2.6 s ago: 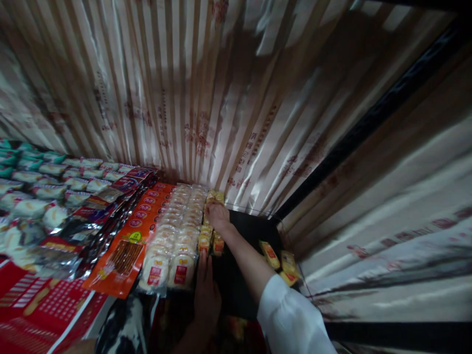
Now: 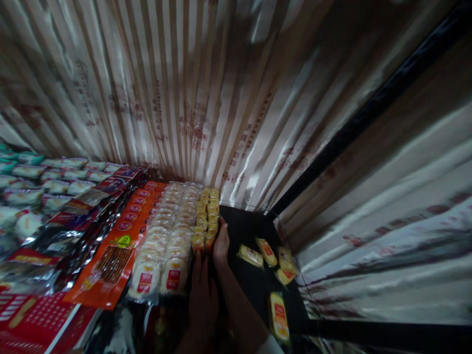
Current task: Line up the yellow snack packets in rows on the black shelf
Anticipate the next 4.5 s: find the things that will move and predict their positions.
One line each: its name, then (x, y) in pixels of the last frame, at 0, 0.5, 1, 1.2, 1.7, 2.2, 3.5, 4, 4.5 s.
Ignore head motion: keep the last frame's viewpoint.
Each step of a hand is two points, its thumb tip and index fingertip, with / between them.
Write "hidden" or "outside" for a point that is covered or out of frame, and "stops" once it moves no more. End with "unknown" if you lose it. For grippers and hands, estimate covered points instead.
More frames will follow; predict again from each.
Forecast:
left hand: (207, 279)/(207, 257) (206, 283)/(210, 261) (207, 284)/(213, 262) (209, 278)/(214, 256) (211, 269)/(213, 248) (209, 271)/(213, 248) (210, 272)/(213, 247) (209, 273)/(213, 248) (209, 269)/(213, 248)
right hand: (226, 226)/(221, 218) (225, 223)/(220, 215) (234, 236)/(225, 227) (234, 238)/(224, 229) (225, 234)/(216, 226) (223, 213)/(217, 207) (224, 203)/(212, 199) (227, 215)/(217, 208) (231, 225)/(224, 217)

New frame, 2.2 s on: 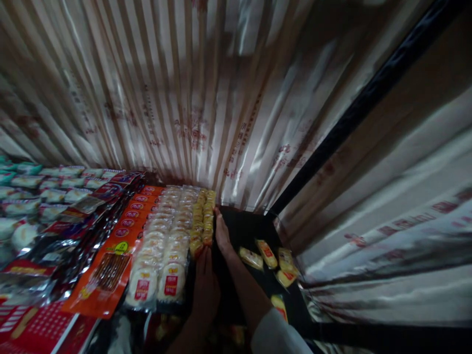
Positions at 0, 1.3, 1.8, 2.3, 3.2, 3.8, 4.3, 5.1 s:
yellow snack packet: (280, 307) (280, 307) (280, 307) (280, 307) (280, 307) (280, 307) (277, 313) (227, 306)
left hand: (207, 274)/(210, 250) (208, 275)/(210, 250) (207, 276)/(210, 250) (207, 272)/(210, 251) (208, 277)/(207, 262) (207, 285)/(212, 268) (239, 338)/(252, 324) (215, 306)/(216, 299)
right hand: (220, 215)/(214, 209) (220, 204)/(208, 201) (223, 216)/(214, 209) (227, 227)/(221, 219) (219, 257)/(210, 248) (232, 259)/(228, 247) (273, 312)/(279, 292) (239, 323)/(245, 289)

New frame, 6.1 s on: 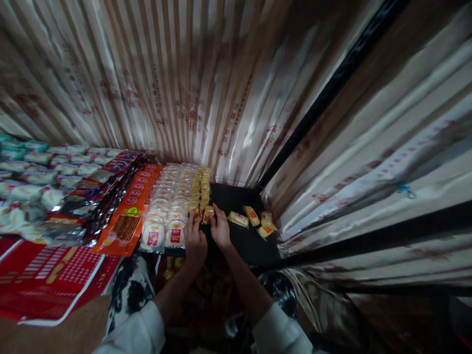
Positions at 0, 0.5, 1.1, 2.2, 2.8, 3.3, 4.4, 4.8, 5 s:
yellow snack packet: (238, 219) (238, 219) (238, 219) (214, 231) (196, 226) (193, 220) stops
yellow snack packet: (251, 215) (251, 215) (251, 215) (251, 215) (251, 215) (251, 215) (241, 211) (222, 231) (214, 235)
left hand: (198, 233)/(200, 219) (199, 216)/(197, 203) (206, 227)/(209, 216) (207, 249)/(209, 233) (195, 250)/(194, 230) (195, 246)/(196, 229) (208, 254)/(214, 240) stops
right hand: (212, 215)/(212, 204) (206, 215)/(208, 203) (206, 218)/(209, 206) (219, 229)/(212, 227) (200, 228)/(200, 221) (199, 224)/(198, 223) (243, 214)/(240, 209) (219, 233)/(227, 218) (213, 237)/(218, 225)

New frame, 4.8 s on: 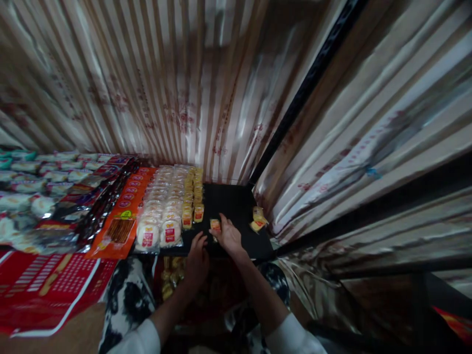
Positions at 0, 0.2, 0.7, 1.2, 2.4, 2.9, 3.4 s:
yellow snack packet: (215, 227) (208, 231) (201, 218) (198, 217) stops
yellow snack packet: (258, 224) (258, 224) (258, 224) (258, 224) hidden hidden (237, 231)
yellow snack packet: (258, 213) (258, 213) (258, 213) (258, 213) (242, 217) (219, 219) (219, 219)
left hand: (202, 251)/(208, 237) (201, 251)/(208, 236) (196, 242)/(201, 227) (195, 241)/(201, 225) (206, 249)/(215, 241) (204, 251)/(213, 242) (207, 251)/(216, 243)
right hand: (213, 230)/(220, 215) (207, 233)/(212, 223) (203, 219)/(204, 215) (202, 220)/(203, 209) (243, 226)/(242, 216) (228, 232)/(226, 220) (238, 234)/(243, 224)

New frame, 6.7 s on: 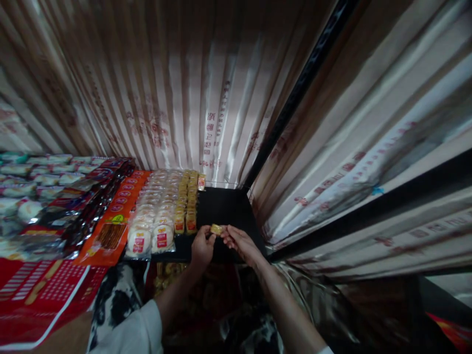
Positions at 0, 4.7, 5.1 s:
yellow snack packet: (217, 230) (201, 186) (201, 186)
right hand: (225, 228)/(220, 229) (215, 291)/(216, 285) (206, 348)/(204, 345)

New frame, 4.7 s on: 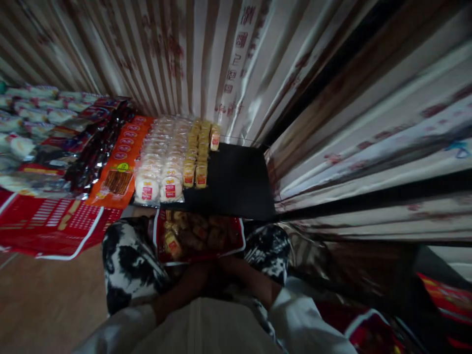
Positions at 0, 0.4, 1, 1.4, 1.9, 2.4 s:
yellow snack packet: hidden hidden hidden (206, 232) (215, 228) (223, 226)
right hand: (221, 238)/(222, 234) (211, 276)/(209, 274) (215, 228)/(212, 224) (216, 238)/(208, 225) (226, 234)/(227, 218) (222, 233)/(220, 225)

